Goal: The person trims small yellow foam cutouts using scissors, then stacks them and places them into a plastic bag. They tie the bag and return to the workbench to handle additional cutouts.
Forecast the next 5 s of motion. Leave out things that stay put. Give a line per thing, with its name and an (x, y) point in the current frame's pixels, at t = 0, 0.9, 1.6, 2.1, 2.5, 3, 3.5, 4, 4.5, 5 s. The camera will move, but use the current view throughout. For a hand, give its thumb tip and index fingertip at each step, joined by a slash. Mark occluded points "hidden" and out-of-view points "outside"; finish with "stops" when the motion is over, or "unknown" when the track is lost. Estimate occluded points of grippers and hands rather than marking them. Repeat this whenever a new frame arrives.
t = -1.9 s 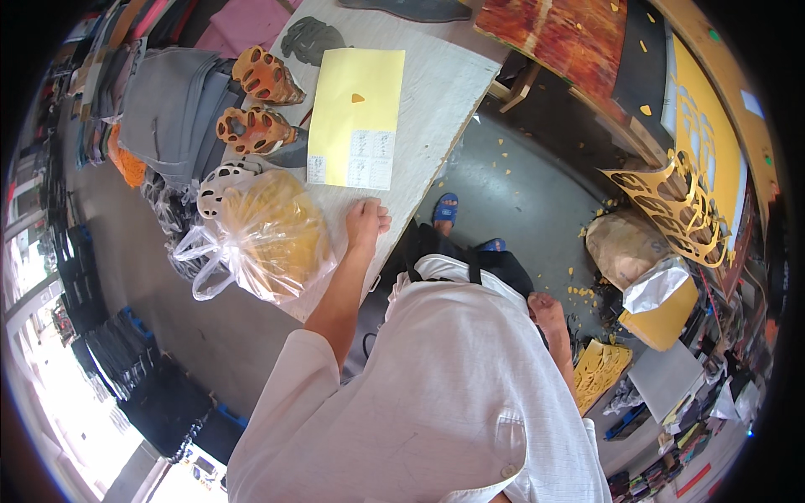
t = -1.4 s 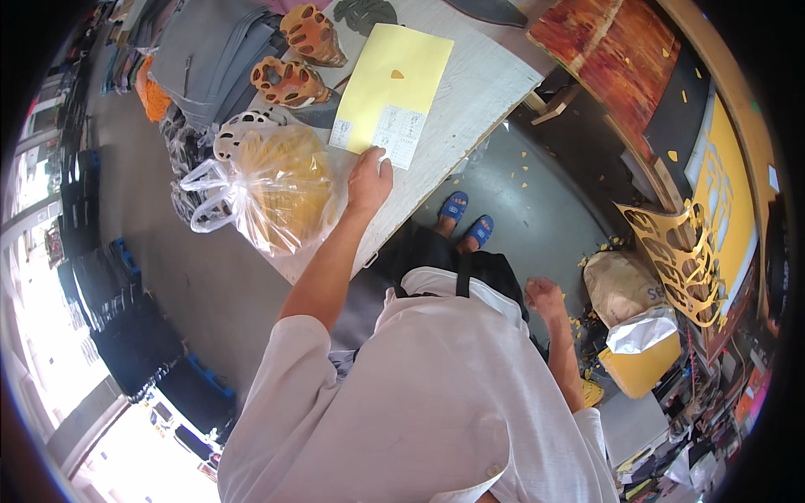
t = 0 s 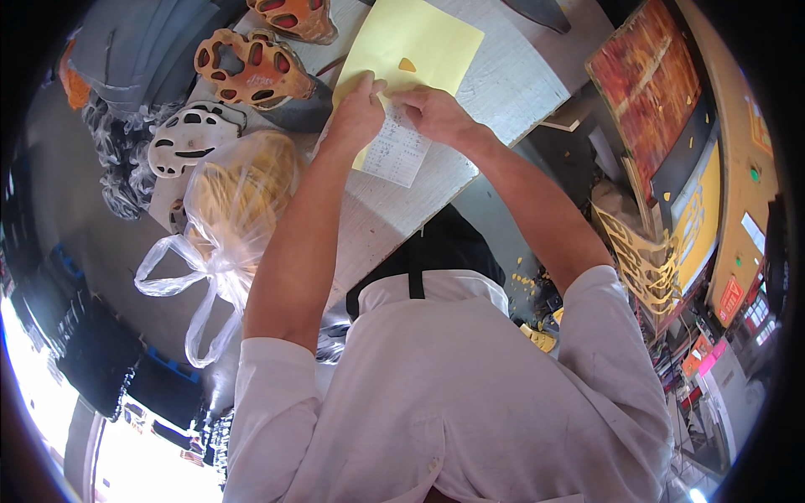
small white sticker label: (394, 111) (384, 107) (451, 215) (246, 182) (214, 185) (236, 158) (221, 185) (224, 178) stops
left hand: (371, 95)/(371, 76) (368, 95)/(365, 76) (376, 100)/(381, 83) (376, 270)/(366, 254) (370, 304)/(366, 295) (341, 303)/(343, 296) (348, 308)/(349, 299) (350, 297)/(354, 291) (373, 283)/(367, 277) (403, 279)/(390, 269)
right hand: (406, 107)/(390, 99) (398, 103)/(391, 104) (472, 193)/(468, 188) (245, 144)/(232, 168) (205, 132)/(193, 124) (235, 107)/(238, 107) (223, 163)/(227, 119) (423, 125)/(431, 98) (480, 307)/(479, 307) (466, 308)/(462, 308)

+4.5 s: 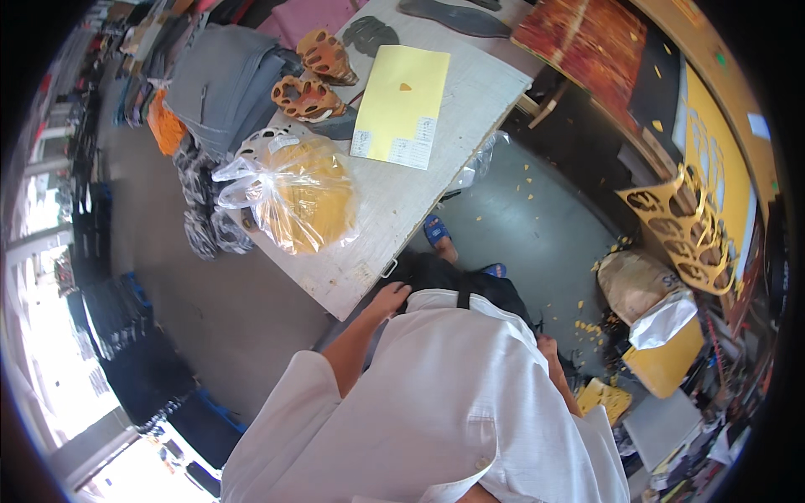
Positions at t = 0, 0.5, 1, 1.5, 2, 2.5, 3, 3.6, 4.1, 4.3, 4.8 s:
large yellow sheet with cutout holes: (707, 176) (707, 176) (707, 176) (707, 176) (707, 176) (707, 176) (707, 176) (710, 172) (713, 223) (723, 262) hidden
left hand: (409, 288)/(407, 289) (437, 283)/(428, 280) (442, 280)/(437, 284) (449, 244)/(446, 251) (577, 191)/(572, 194) (673, 225)/(663, 231) (704, 244)/(698, 243) (730, 241)/(724, 233) (703, 320)/(701, 317) (700, 362)/(697, 359) (724, 257)/(725, 244)
right hand: (532, 337)/(532, 338) (521, 348)/(518, 348) (533, 346)/(530, 345) (563, 321)/(560, 323) (553, 338)/(547, 339) (602, 328)/(598, 330) (604, 329)/(600, 329) (726, 266)/(722, 268) (737, 288)/(728, 282) (744, 317)/(742, 309) unknown

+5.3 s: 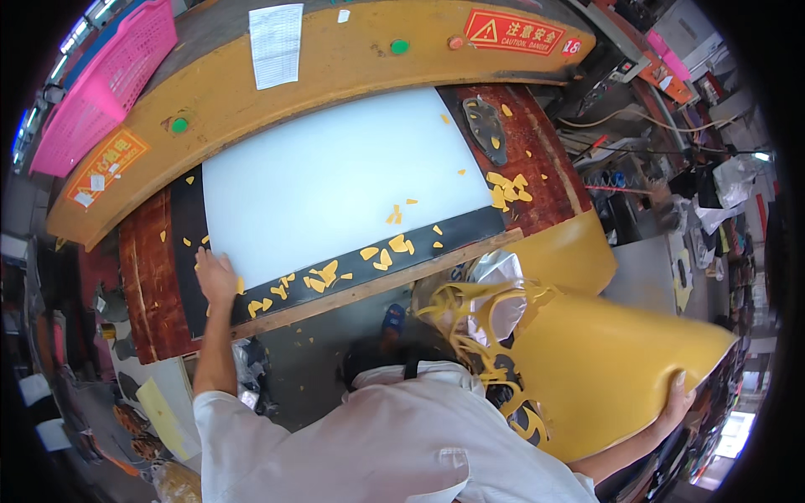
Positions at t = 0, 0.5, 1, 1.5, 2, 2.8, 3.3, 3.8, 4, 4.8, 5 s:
large yellow sheet with cutout holes: (589, 367) (593, 358) (577, 379) (563, 378) (619, 333) (303, 263) (327, 216) (332, 199) (334, 205) (341, 218) (335, 213)
left hand: (223, 260)/(207, 252) (387, 261)/(367, 225) (494, 227)/(503, 196) (489, 253)/(500, 234) (540, 407)/(546, 324) (279, 313)/(294, 308) (241, 299)/(255, 302) (237, 247)/(251, 252) (241, 270)/(250, 283) (238, 264)/(251, 273) (236, 263)/(249, 270)
right hand: (685, 370)/(685, 353) (655, 397)/(652, 378) (628, 460)/(626, 448) (656, 428)/(651, 417) (690, 343)/(683, 328) (303, 230)/(301, 212) (444, 202)/(445, 204) (442, 147)/(440, 151) (457, 169)/(464, 175) (441, 274)/(436, 265) (447, 285)/(444, 274)

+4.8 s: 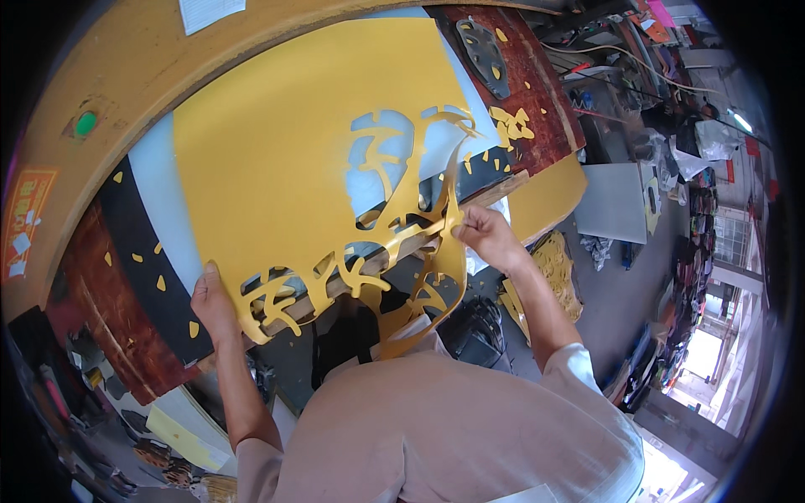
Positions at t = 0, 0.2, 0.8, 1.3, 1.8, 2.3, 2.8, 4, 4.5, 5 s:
large yellow sheet with cutout holes: (321, 176) (312, 170) (315, 171) (325, 152) (325, 141) stops
metal cutting die: (483, 57) (483, 57) (483, 57) (483, 57) (473, 45) (561, 115) (548, 132) (222, 174) (205, 187) (191, 185)
left hand: (207, 265)/(224, 269) (203, 264)/(221, 265) (203, 265)/(219, 264) (204, 250)/(212, 253) (245, 246)/(215, 230) (241, 244)/(213, 228) (240, 238)/(212, 220) (251, 270)/(232, 258) (238, 280)/(218, 265) (228, 320)/(211, 314)
right hand: (455, 233)/(447, 222) (459, 240)/(452, 227) (529, 185)/(527, 181) (468, 99)/(471, 101) (460, 64)/(476, 46) (581, 133)/(563, 102) (573, 150)/(559, 121) (224, 221)/(220, 179) (207, 235)/(197, 199) (193, 232)/(186, 196)

